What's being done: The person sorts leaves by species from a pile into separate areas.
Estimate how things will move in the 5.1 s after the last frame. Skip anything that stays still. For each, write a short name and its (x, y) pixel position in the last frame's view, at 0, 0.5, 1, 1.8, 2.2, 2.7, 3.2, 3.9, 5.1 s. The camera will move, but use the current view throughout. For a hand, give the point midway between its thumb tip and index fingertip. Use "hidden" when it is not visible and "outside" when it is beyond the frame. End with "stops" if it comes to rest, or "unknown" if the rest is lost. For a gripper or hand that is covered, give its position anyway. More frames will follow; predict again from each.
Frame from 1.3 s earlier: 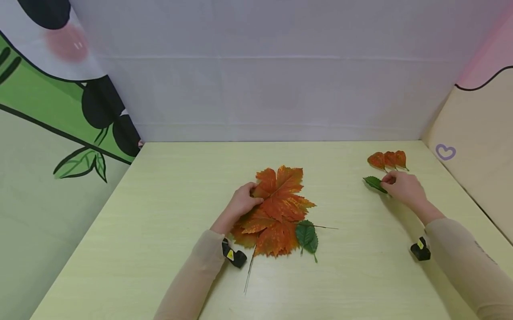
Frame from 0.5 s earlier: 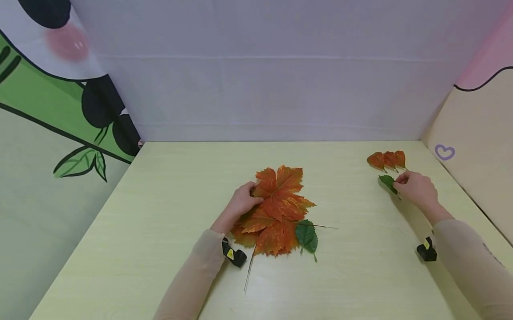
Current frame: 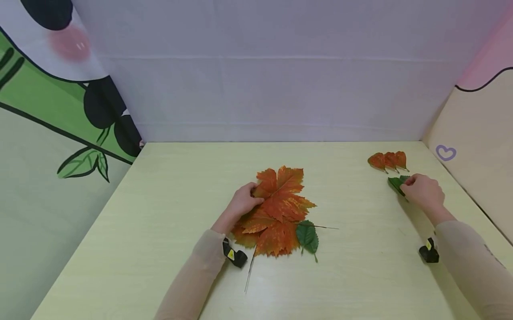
oval green leaf: (307, 236) (307, 236) (307, 236) (307, 236) (307, 236) (307, 237) (321, 229) (336, 213) (371, 194)
serrated green leaf: hidden hidden hidden hidden hidden hidden (315, 235) (324, 226) (324, 226)
right hand: (396, 186) (392, 183) (358, 185) (314, 208) (307, 219) (304, 224) (308, 215) (325, 200) (359, 182)

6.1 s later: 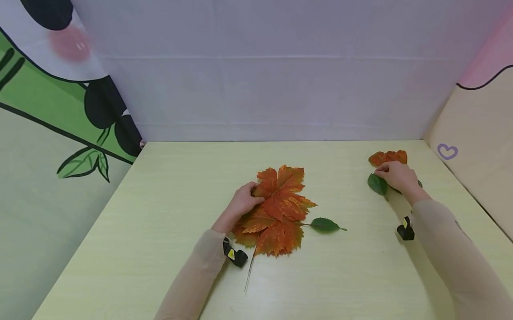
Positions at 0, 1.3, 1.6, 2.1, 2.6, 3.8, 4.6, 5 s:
serrated green leaf: (325, 225) (325, 225) (325, 225) (324, 227) (331, 213) (364, 184) stops
right hand: (367, 172) (328, 209) (322, 216) (320, 222) (326, 212) (361, 183) (355, 183) (338, 186)

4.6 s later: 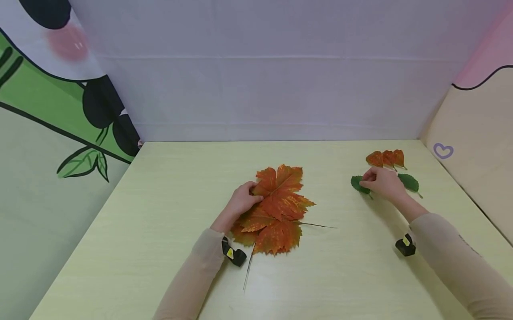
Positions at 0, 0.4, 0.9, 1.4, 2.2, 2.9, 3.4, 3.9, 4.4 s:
orange maple leaf: (281, 191) (281, 190) (280, 184) (266, 168) (221, 153) (200, 160) (194, 164) (192, 169) (194, 168)
yellow-orange maple leaf: (273, 230) (273, 230) (273, 230) (273, 230) (271, 220) (272, 220) (272, 218) (273, 217) (276, 214)
left hand: (255, 192) (255, 192) (254, 189) (241, 177) (201, 163) (180, 168) (176, 172) (171, 178) (169, 181)
right hand: (353, 182) (336, 185) (323, 188) (306, 193) (271, 197) (270, 200) (270, 201) (272, 194) (277, 192)

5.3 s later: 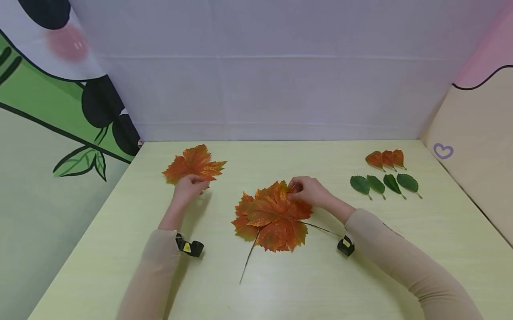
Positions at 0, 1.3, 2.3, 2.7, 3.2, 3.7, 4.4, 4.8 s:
yellow-orange maple leaf: (278, 215) (279, 215) (286, 212) (290, 209) (292, 209) (293, 209) (292, 207) (292, 192)
red-orange maple leaf: (244, 220) (245, 221) (251, 204) (247, 197) (247, 181) (244, 173) (249, 170) (248, 171)
left hand: (201, 182) (251, 194) (241, 185) (235, 174) (227, 158) (223, 152) (232, 153) (233, 160)
right hand: (280, 194) (282, 194) (290, 193) (296, 190) (300, 190) (298, 191) (300, 189) (299, 175)

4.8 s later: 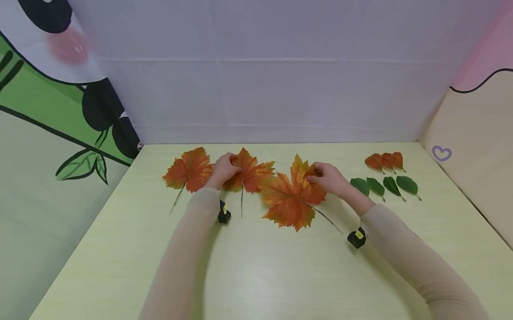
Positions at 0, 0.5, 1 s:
yellow-orange maple leaf: (293, 194) (296, 170) (302, 161)
right hand: (299, 178) (306, 159) (314, 157)

